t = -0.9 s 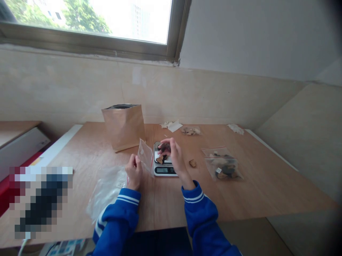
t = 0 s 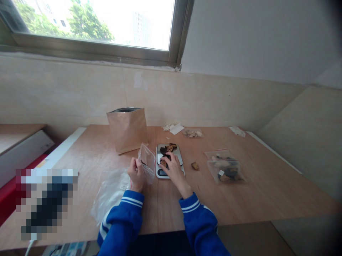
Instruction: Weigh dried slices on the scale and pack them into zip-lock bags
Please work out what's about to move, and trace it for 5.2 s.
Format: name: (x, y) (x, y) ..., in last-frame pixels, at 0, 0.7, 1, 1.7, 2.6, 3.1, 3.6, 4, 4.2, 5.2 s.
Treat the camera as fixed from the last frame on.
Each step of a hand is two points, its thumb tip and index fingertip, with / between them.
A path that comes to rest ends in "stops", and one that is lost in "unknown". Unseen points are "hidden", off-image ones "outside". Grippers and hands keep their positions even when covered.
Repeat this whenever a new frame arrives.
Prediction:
clear zip-lock bag: (147, 163) (147, 164) (147, 164) (148, 165) (147, 165) (147, 166) (148, 166) (147, 170) (148, 166) (147, 165)
handful of dried slices: (165, 161) (156, 155) (149, 166) hidden hidden hidden hidden hidden hidden hidden
handful of dried slices: (168, 148) (168, 148) (168, 148) (166, 151) (169, 152) (169, 152) (163, 151) (149, 157) (145, 160) (145, 159)
right hand: (161, 164)/(160, 160) (153, 154)/(152, 153) (146, 164)/(145, 165) (160, 152)/(161, 146) (171, 149)/(169, 149) (165, 153)/(166, 150) (156, 151)/(158, 147) (144, 154)/(146, 147) (164, 141)/(160, 139) (169, 138)/(169, 137)

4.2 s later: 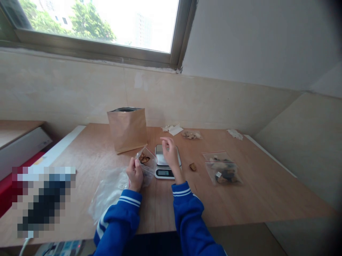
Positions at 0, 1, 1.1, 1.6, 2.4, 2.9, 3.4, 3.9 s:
clear zip-lock bag: (147, 166) (146, 165) (147, 165) (146, 165) (157, 163) (158, 167) stops
left hand: (137, 160)/(137, 169) (137, 160)/(137, 168) (137, 159)/(138, 168) (135, 160)/(137, 168) (137, 157)/(139, 153) (147, 156)/(149, 161) (143, 155)/(144, 160) (143, 156)/(144, 160)
right hand: (163, 142)/(160, 139) (168, 139)/(169, 138) (166, 138)/(166, 136) (161, 148)/(158, 148) (170, 156)/(162, 155) (171, 160)/(166, 162) (175, 160)/(171, 160) (175, 160)/(172, 160)

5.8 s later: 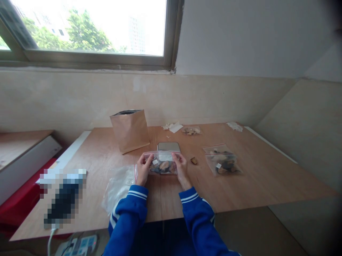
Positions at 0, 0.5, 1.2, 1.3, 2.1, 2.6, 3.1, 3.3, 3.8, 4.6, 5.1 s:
left hand: (154, 155)/(153, 156) (154, 156)/(154, 156) (155, 157)/(155, 157) (155, 157)/(155, 157) (157, 159)/(157, 159) (159, 160)/(159, 160) (160, 161)/(160, 161) (160, 161)/(160, 161) (161, 162)/(161, 162) (162, 162)/(161, 163) (159, 159)/(160, 162)
right hand: (173, 153)/(172, 155) (173, 153)/(172, 155) (170, 155)/(169, 156) (170, 155)/(170, 156) (166, 158)/(165, 159) (165, 160)/(164, 161) (166, 159)/(166, 161) (166, 159)/(165, 161) (164, 161)/(163, 160) (163, 161)/(163, 162) (168, 156)/(166, 160)

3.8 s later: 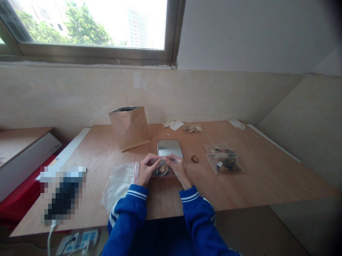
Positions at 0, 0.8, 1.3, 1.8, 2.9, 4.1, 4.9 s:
clear zip-lock bag: (162, 168) (163, 168) (163, 166) (170, 169) (228, 164) (221, 158) (221, 158)
brown paper pouch with red label: (130, 128) (130, 128) (130, 128) (130, 128) (130, 128) (133, 128) (139, 144)
single curled dried slice: (195, 159) (195, 159) (195, 159) (195, 159) (195, 159) (176, 146) (175, 148)
left hand: (161, 160)/(161, 160) (161, 160)/(161, 161) (159, 157)/(160, 160) (153, 154)/(164, 159) (156, 155)/(160, 163) (127, 116)/(124, 108) (134, 151)/(135, 147)
right hand: (164, 159)/(163, 159) (163, 159)/(162, 160) (168, 154)/(165, 158) (185, 152)/(179, 162) (220, 161)/(230, 158) (176, 154)/(170, 148) (140, 167)/(136, 152)

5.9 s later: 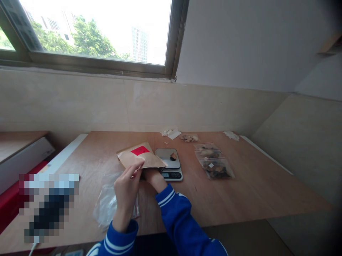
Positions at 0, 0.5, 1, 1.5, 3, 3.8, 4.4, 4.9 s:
brown paper pouch with red label: (139, 157) (140, 152) (142, 148) (143, 145) (143, 146) (142, 146) (139, 150) (139, 155)
handful of dried slices: hidden (146, 166) (167, 157) (169, 154) (168, 157) stops
left hand: (139, 168)/(143, 162) (138, 161)/(141, 155) (139, 149)/(141, 146) (137, 144)/(138, 141) (140, 148)/(141, 145) (139, 149)/(140, 146) (136, 161)/(137, 159) (136, 169)/(138, 166)
right hand: (135, 163)/(131, 160) (148, 167)/(138, 160) (171, 163)/(168, 160) (171, 160)/(163, 153) (180, 152)/(176, 148) (174, 149)/(169, 149) (142, 165)/(138, 163) unknown

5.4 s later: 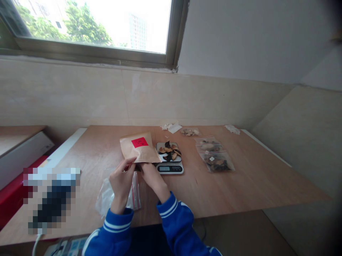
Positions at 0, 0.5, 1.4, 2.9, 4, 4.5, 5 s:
brown paper pouch with red label: (139, 149) (139, 146) (137, 145) (137, 146) (134, 144) (136, 139) (132, 135)
clear zip-lock bag: hidden hidden hidden hidden (124, 188) (130, 183) (136, 173)
few dried slices: hidden (152, 160) (162, 155) hidden hidden hidden hidden
left hand: (134, 162)/(135, 158) (132, 154)/(132, 150) (127, 150)/(128, 147) (132, 156)/(133, 152) (104, 131)/(103, 129) (120, 126)/(117, 126) (108, 116)/(111, 117)
right hand: (139, 166)/(132, 158) (159, 165)/(155, 162) (162, 162)/(157, 158) (131, 153)/(130, 145) (130, 190)/(135, 170) (142, 177)/(140, 172) (152, 167)/(147, 163)

